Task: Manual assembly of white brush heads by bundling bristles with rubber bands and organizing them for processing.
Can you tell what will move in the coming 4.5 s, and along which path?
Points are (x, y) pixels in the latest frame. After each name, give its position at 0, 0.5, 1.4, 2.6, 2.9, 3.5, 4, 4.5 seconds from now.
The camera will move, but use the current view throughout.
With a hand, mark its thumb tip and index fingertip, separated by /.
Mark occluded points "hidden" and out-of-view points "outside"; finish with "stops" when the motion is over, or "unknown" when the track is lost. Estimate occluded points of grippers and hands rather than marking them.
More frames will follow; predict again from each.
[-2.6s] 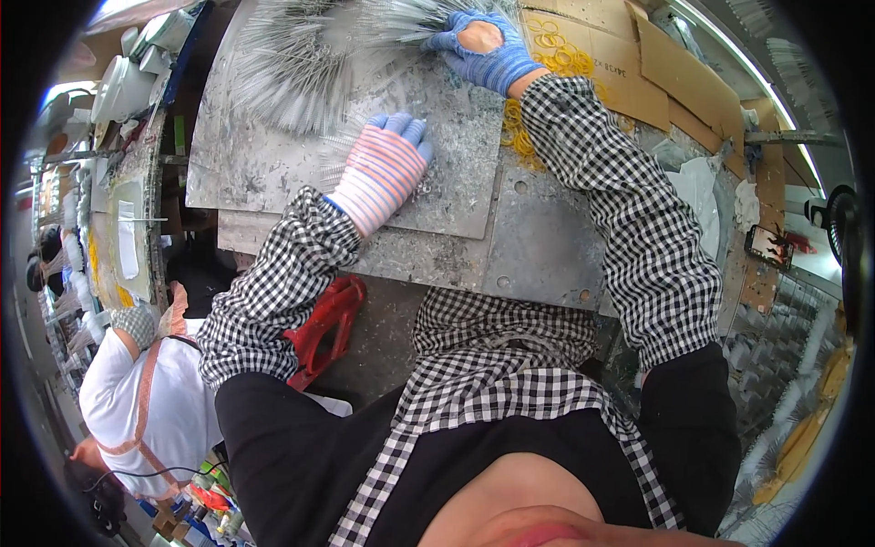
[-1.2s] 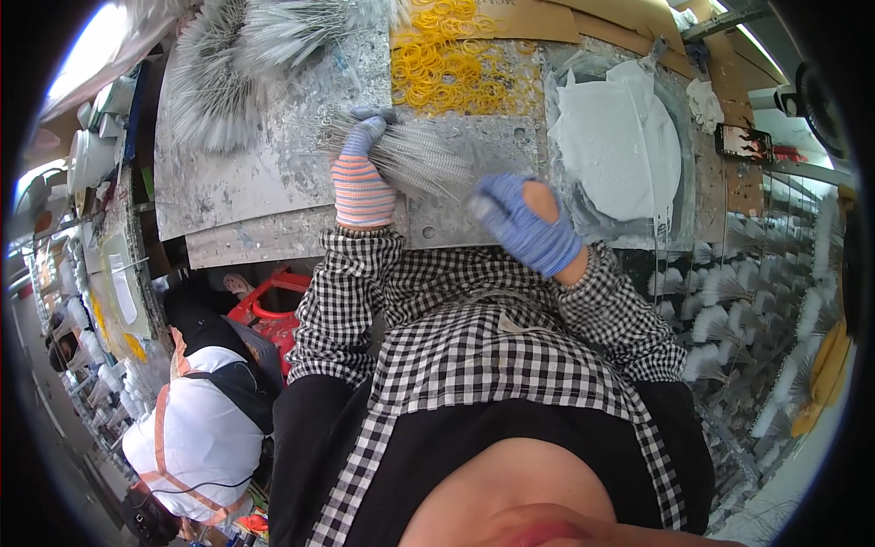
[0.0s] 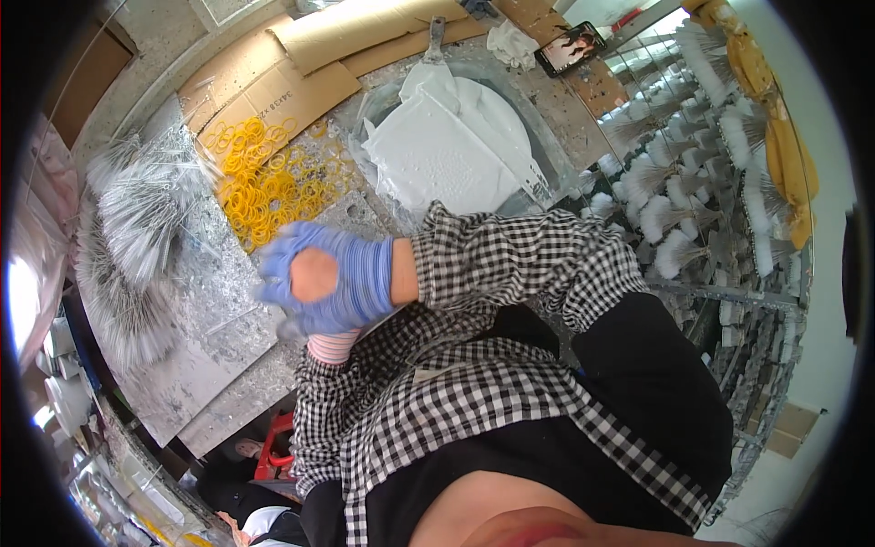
bundle of white bristles: hidden (290, 321) (337, 323) (430, 276) (381, 325) (379, 326) (383, 364) (352, 364)
left hand: (373, 263)/(339, 229) (313, 302)/(283, 273) (363, 322)/(334, 279) (337, 383)/(344, 377) (424, 365)/(416, 339) (431, 369)/(406, 341) (411, 399)/(374, 337) (388, 331)/(367, 315)
right hand: (292, 344)/(270, 308) (333, 363)/(249, 268) (354, 327)/(323, 273) (427, 332)/(416, 303) (391, 378)/(395, 319) (390, 382)/(377, 352) (417, 395)/(393, 363) (352, 346)/(309, 294)

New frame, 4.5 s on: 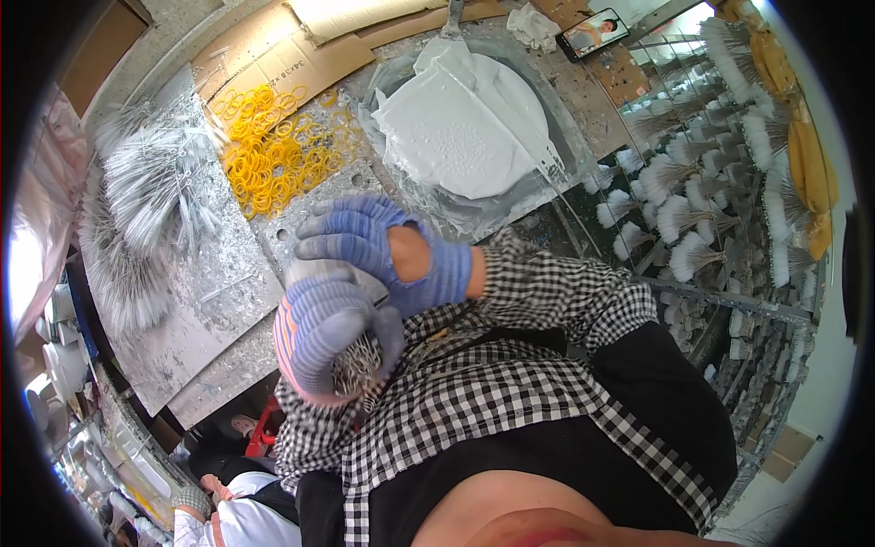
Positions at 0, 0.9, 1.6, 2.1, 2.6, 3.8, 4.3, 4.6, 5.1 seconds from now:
bundle of white bristles: (350, 335) (357, 303) hidden hidden hidden (284, 304) (240, 319) (343, 275) (320, 276)
left hand: (391, 303)/(368, 283) (369, 298)/(327, 227) (354, 208)/(331, 180) (320, 275)/(292, 246) (337, 238)/(323, 212) (234, 310)/(242, 279) (205, 322)/(215, 303) (361, 266)/(346, 249) (352, 248)/(326, 232)
right hand: (352, 318)/(310, 261) (379, 352)/(349, 326) (212, 317)/(146, 256) (279, 405)/(201, 361) (289, 345)/(265, 289) (327, 298)/(320, 284) (388, 256)/(390, 238) (366, 257)/(364, 235) (344, 289)/(323, 224)

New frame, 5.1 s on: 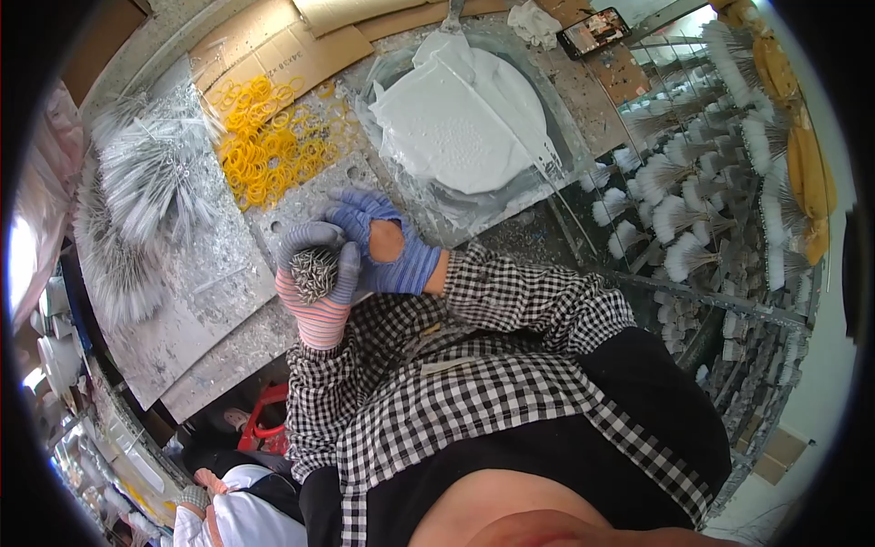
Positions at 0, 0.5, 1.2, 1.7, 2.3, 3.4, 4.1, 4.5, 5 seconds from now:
bundle of white bristles: (319, 271) (334, 303) (314, 349) (319, 255) (356, 260) (315, 285) (286, 281) (351, 287) hidden
left hand: (352, 243)/(326, 225) (369, 286)/(301, 222) (356, 326)/(329, 312) (351, 251)/(325, 231) (388, 278)/(351, 218) (344, 259)/(331, 257) (312, 268)/(290, 256) (359, 285)/(347, 272) (386, 293)/(371, 266)
right hand: (342, 284)/(323, 218) (359, 339)/(339, 304) (375, 359)/(282, 273) (335, 304)/(307, 249) (356, 304)/(332, 260) (284, 175)/(287, 167) (320, 295)/(294, 291) (298, 282)/(287, 225) (307, 297)/(282, 263)

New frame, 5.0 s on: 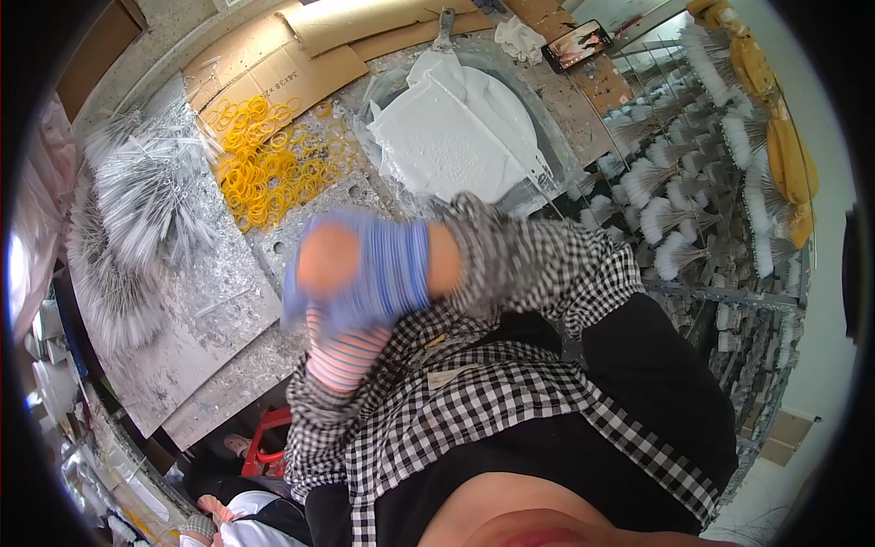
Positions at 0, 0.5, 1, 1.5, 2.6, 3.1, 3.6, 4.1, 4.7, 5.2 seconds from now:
left hand: (392, 303)/(377, 276) (350, 317)/(353, 282) (350, 287)/(326, 245) (393, 226)/(380, 196) (527, 127)/(498, 102) (515, 130)/(491, 127) (519, 128)/(494, 124) (517, 130)/(496, 123) (519, 139)/(501, 121) (419, 178)/(443, 199)
right hand: (319, 308)/(291, 274) (324, 337)/(297, 318) (305, 303)/(292, 278) (329, 310)/(295, 239) (437, 182)/(436, 137) (436, 169)/(437, 135) (434, 169)/(436, 136) (438, 156)/(436, 128) (424, 178)/(430, 131) (428, 168)/(438, 140)

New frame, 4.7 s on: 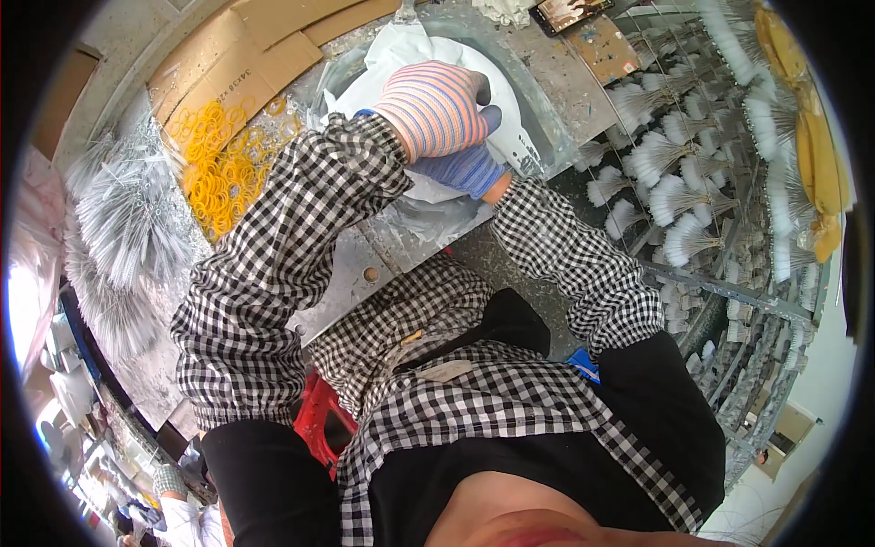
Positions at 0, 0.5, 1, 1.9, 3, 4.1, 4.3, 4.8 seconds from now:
bundle of white bristles: hidden (442, 137) (298, 262) (316, 245) (329, 239) (344, 238) (341, 236) (338, 232)
left hand: (491, 114)/(472, 93) (356, 186)/(396, 198) (283, 268)/(292, 239) (363, 265)/(335, 238) (369, 266)/(343, 238) (289, 204)/(323, 196) (311, 204)/(336, 193) (321, 207)/(340, 193)
right hand: (395, 162)/(398, 109) (373, 166)/(383, 131) (387, 342)/(369, 346) (390, 291)/(379, 281) (394, 284)/(386, 270) (342, 201)/(347, 181) (333, 214)/(342, 191) (336, 227)/(343, 200)

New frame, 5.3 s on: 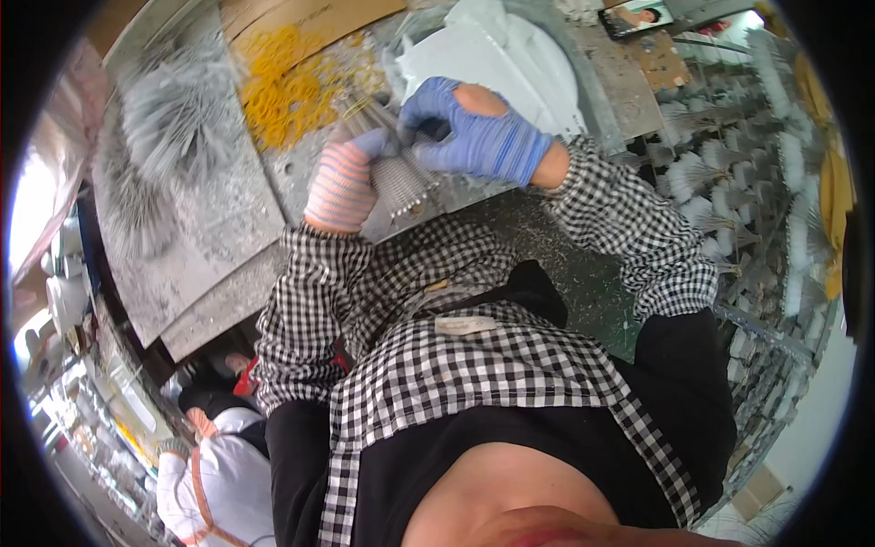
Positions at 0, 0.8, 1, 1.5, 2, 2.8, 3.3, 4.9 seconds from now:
bundle of white bristles: (384, 157) (386, 104) (400, 77) (415, 53) (456, 54) (506, 102) (515, 106) (395, 218)
left hand: (389, 147)/(398, 117) (403, 98)/(391, 53) (422, 68)/(407, 31) (436, 42)/(436, 12) (484, 46)/(480, 9) (483, 96)/(513, 76) unknown
right hand: (416, 156)/(407, 133) (434, 121)/(426, 103) (441, 101)/(435, 82) (449, 80)/(446, 57) (480, 84)/(484, 56) (482, 118)/(493, 105) (486, 119)/(499, 104) (412, 97)/(409, 74)

